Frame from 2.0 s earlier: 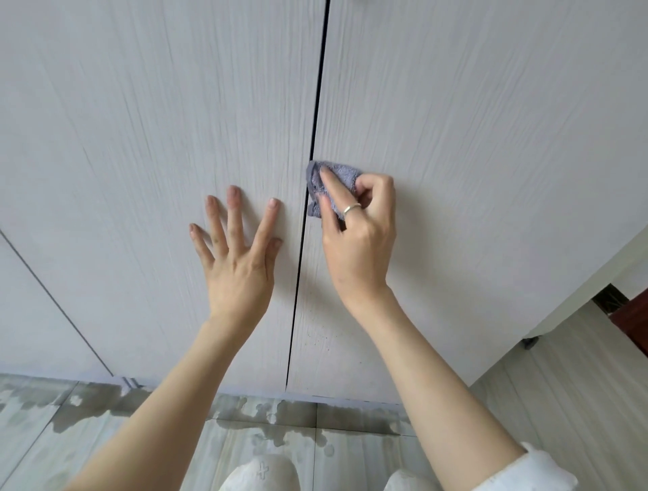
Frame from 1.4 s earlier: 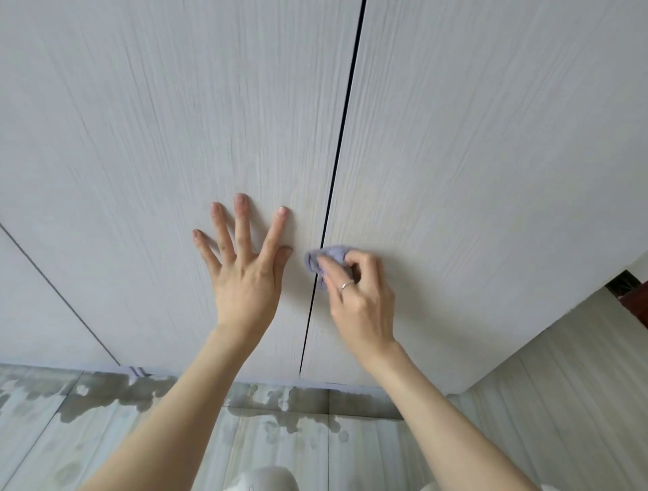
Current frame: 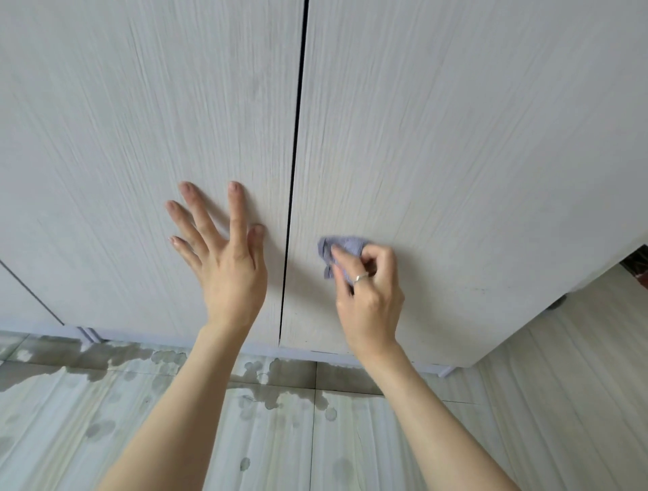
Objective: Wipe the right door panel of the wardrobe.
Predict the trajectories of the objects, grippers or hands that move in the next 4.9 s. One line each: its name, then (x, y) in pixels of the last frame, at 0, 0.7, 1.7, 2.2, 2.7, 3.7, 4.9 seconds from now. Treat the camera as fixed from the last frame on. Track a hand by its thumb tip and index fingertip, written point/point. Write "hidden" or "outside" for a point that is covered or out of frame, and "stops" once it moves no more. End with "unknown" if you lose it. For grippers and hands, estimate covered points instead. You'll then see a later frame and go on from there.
purple-gray cleaning rag: (342, 254) (375, 314) (429, 326) (475, 304) (520, 291) (467, 350) (408, 338)
left hand: (251, 222)/(226, 179) (266, 240)/(232, 202) (273, 251)/(242, 217) (273, 250)/(241, 216) (273, 248)/(241, 217) (269, 250)/(236, 222) (269, 250)/(236, 224)
right hand: (340, 261)/(335, 243) (377, 323)/(369, 310) (429, 335)/(430, 319) (475, 311)/(475, 296) (512, 299)/(519, 284) (466, 348)/(474, 340) (414, 331)/(428, 330)

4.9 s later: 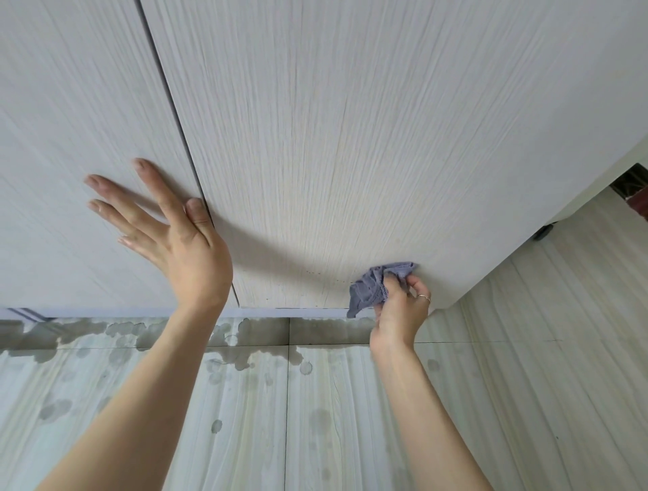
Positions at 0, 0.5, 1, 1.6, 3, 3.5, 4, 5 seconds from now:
purple-gray cleaning rag: (378, 284) (347, 281) (331, 286) (294, 283) (238, 275) (279, 299) (309, 317) (455, 315)
left hand: (182, 195)/(131, 164) (183, 195)/(133, 166) (181, 195)/(132, 164) (184, 194)/(137, 165) (192, 203)/(139, 162) (188, 209)/(141, 167) (183, 214)/(140, 170) unknown
right hand: (384, 277)/(399, 274) (357, 278)/(372, 267) (337, 286)/(343, 277) (300, 281)/(309, 273) (235, 274)/(251, 272) unknown

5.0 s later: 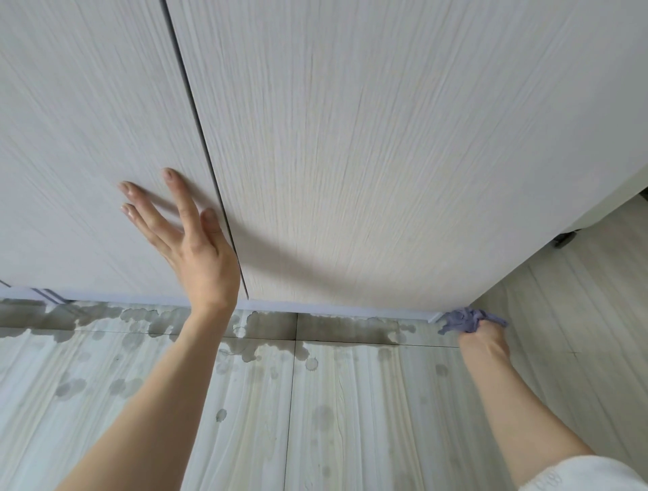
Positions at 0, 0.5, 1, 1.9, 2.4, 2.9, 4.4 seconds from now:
purple-gray cleaning rag: (467, 320) (386, 355) (229, 302) outside outside outside outside
right hand: (467, 315)/(468, 313) (394, 359)/(402, 351) (229, 301)/(241, 295) outside outside outside outside

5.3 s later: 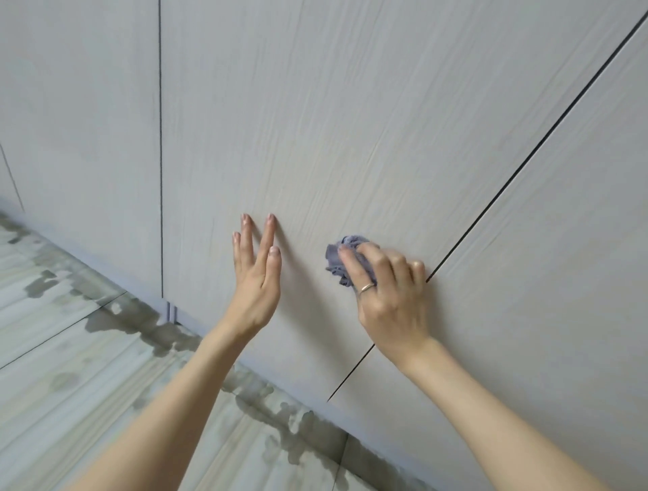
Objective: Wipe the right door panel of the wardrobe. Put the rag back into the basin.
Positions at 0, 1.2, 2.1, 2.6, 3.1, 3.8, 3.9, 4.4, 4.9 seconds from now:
purple-gray cleaning rag: (349, 260) (323, 348) (235, 284) outside hidden hidden hidden hidden hidden
left hand: (276, 246)/(265, 213) (294, 290)/(286, 259) (164, 278)/(167, 254) (201, 109)/(208, 93) unknown
right hand: (366, 260)/(348, 242) (329, 340)/(331, 347) (237, 277)/(245, 278) outside unknown

